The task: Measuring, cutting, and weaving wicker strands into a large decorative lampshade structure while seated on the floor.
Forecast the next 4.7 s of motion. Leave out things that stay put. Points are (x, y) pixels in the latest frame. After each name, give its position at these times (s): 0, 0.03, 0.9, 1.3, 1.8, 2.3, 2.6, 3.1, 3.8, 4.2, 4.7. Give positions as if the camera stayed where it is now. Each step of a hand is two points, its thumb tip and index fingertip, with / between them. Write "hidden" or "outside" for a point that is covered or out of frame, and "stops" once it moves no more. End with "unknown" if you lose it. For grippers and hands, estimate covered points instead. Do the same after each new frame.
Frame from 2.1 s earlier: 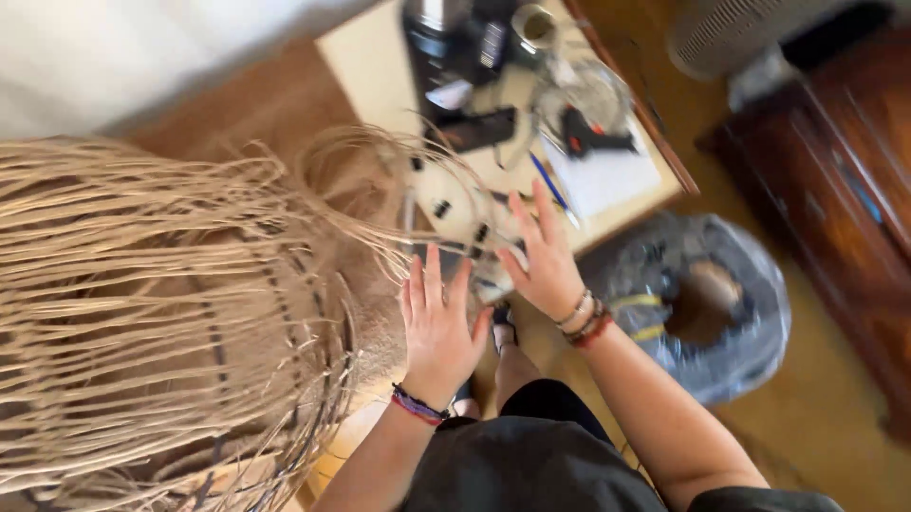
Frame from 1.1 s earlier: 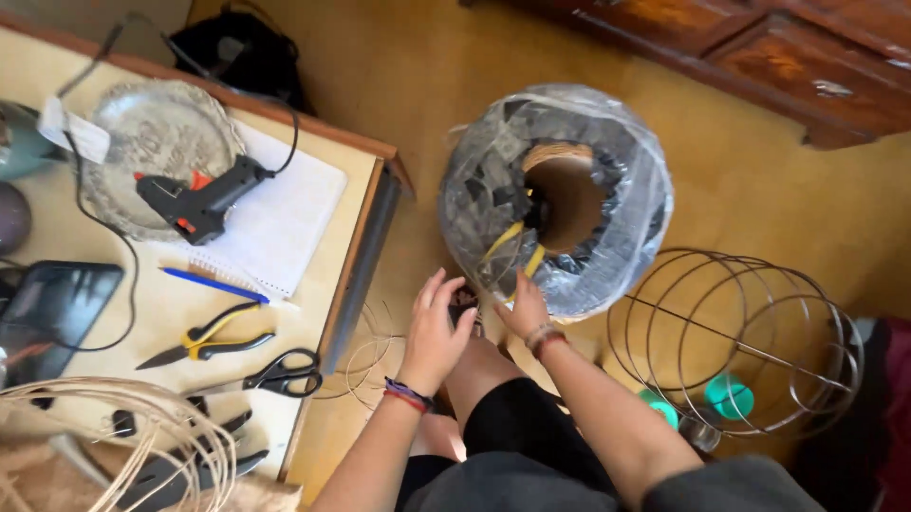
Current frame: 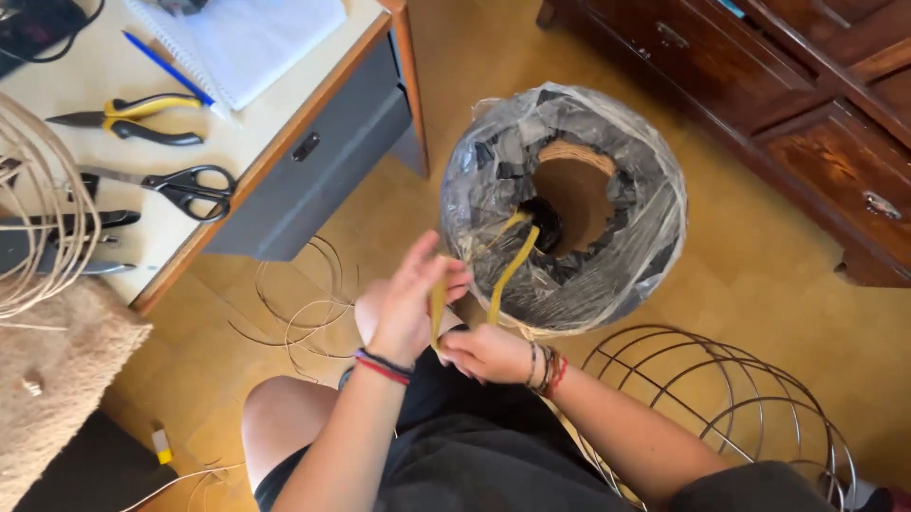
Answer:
yellow measuring tape: (495, 292) (501, 291) (432, 222) (421, 300) outside outside outside outside outside outside outside
long wicker strand: (477, 292) (479, 292) (484, 211) (405, 242) (287, 314) (333, 314) (239, 367) (268, 506) (315, 426) (298, 435) (283, 505)
left hand: (437, 261)/(428, 236) (430, 257)/(420, 230) (407, 278)/(404, 254) (409, 285)/(424, 277) (358, 378)/(328, 347) (175, 479)/(146, 445) (208, 489)/(135, 476) outside outside outside outside/(225, 504)
right hand: (451, 353)/(462, 361) (456, 356)/(465, 360) (510, 252)/(502, 242) (526, 325)/(530, 319) (348, 310)/(343, 329) (393, 341)/(393, 333) (324, 406)/(327, 421) (356, 471)/(359, 481) (352, 453)/(372, 468) (330, 453)/(314, 451) (318, 490)/(331, 500)

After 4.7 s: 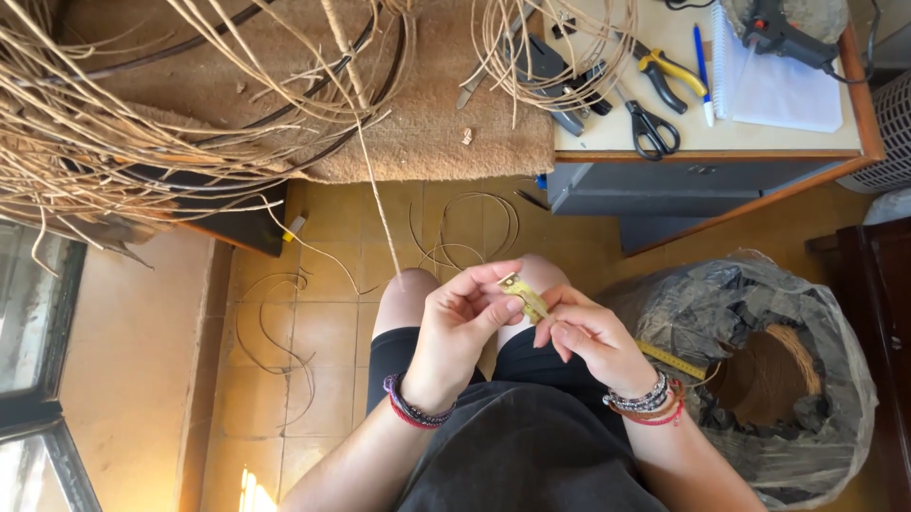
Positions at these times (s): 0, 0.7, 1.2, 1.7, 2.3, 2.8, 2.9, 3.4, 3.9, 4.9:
yellow measuring tape: (527, 299) (507, 289) (437, 275) (513, 313) (475, 269) (524, 322) (537, 324) (513, 260) (524, 302) (500, 278)
long wicker strand: (535, 306) (507, 286) (436, 268) (512, 307) (475, 262) (530, 320) (542, 311) (514, 256) (529, 300) (508, 278)
left hand: (522, 301)/(515, 265) (478, 265)/(473, 262) (257, 228)/(258, 224) (507, 314)/(504, 294) (261, 265)/(261, 264) (546, 333)/(533, 310) (554, 328)/(535, 321) (340, 257)/(338, 253) (529, 311)/(534, 273) (421, 283)/(414, 245)
right hand: (558, 323)/(539, 340) (538, 313)/(519, 310) (612, 317)/(603, 332) (527, 309)/(518, 317) (679, 276)/(664, 286) (556, 316)/(551, 327) (554, 313)/(558, 330) (675, 275)/(661, 288) (557, 299)/(562, 311) (604, 277)/(589, 277)

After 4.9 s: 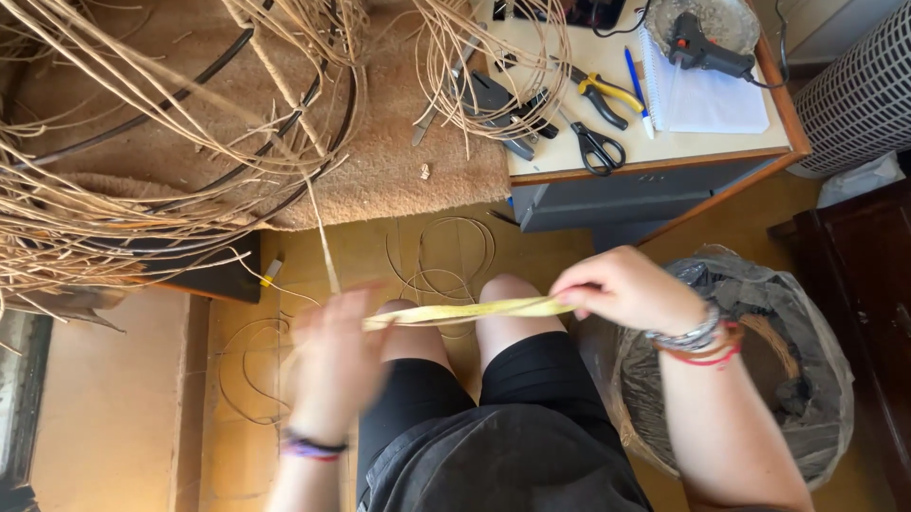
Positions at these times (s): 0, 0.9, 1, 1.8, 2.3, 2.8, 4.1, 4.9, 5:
yellow measuring tape: (470, 310) (538, 308) (534, 300) (519, 255) (532, 287) (533, 315) (507, 257) (544, 254) (561, 240)
black-handled scissors: (592, 144) (592, 144) (592, 144) (598, 168) (563, 311) (555, 314) (599, 138) stops
long wicker strand: (477, 309) (530, 302) (526, 294) (523, 247) (529, 283) (524, 311) (493, 253) (513, 258) (506, 250)
long wicker strand: hidden hidden hidden hidden hidden hidden (533, 276) (645, 333) (672, 337)
left hand: (394, 324)/(383, 288) (536, 305)/(528, 319) (529, 295)/(525, 310) (497, 260)/(504, 285) (512, 295)/(518, 318) (519, 317)/(510, 341) (492, 274)/(495, 303) (514, 267)/(520, 260) (510, 255)/(519, 248)
right hand: (567, 297)/(554, 298) (540, 300)/(556, 316) (539, 285)/(544, 297) (610, 197)/(618, 169) (565, 364)/(549, 337) (558, 362)/(556, 356) (553, 281)/(539, 304) (566, 266)/(548, 267) (603, 251)/(585, 252)

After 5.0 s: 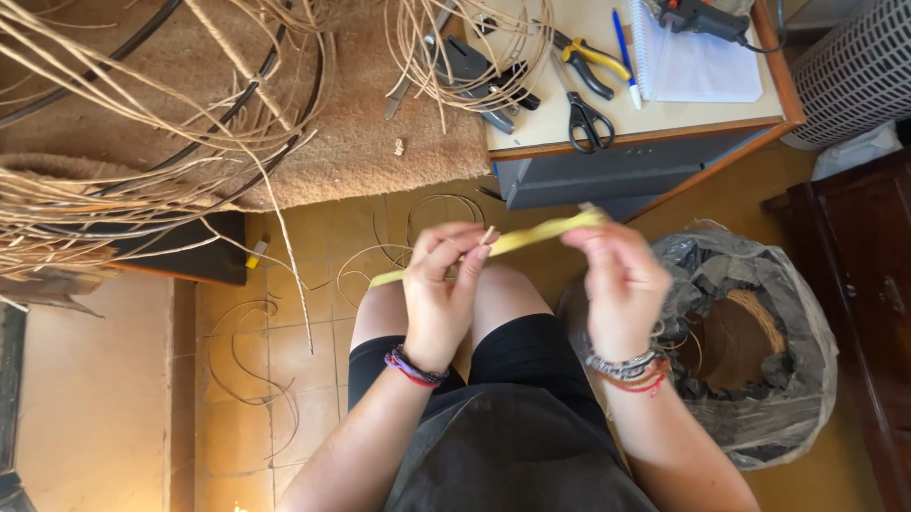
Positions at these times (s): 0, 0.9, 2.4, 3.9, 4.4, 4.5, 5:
yellow measuring tape: (541, 232) (496, 232) stops
long wicker strand: (485, 239) (520, 255) (485, 297) (488, 288) (514, 266) (506, 265) (524, 234)
long wicker strand: (658, 330) (533, 272) (496, 290) (496, 283) (528, 260) (525, 258) (557, 221)
left hand: (489, 244)/(499, 237) (530, 260)/(532, 252) (452, 306)/(430, 227) (448, 296)/(427, 223) (449, 288)/(436, 296) (435, 283)/(419, 289) (521, 252)/(510, 264)
right hand: (588, 239)/(569, 240) (545, 286)/(532, 312) (536, 284)/(530, 287) (533, 279)/(528, 280) (589, 252)/(591, 270) (592, 249)/(593, 268) (553, 192)/(552, 195)

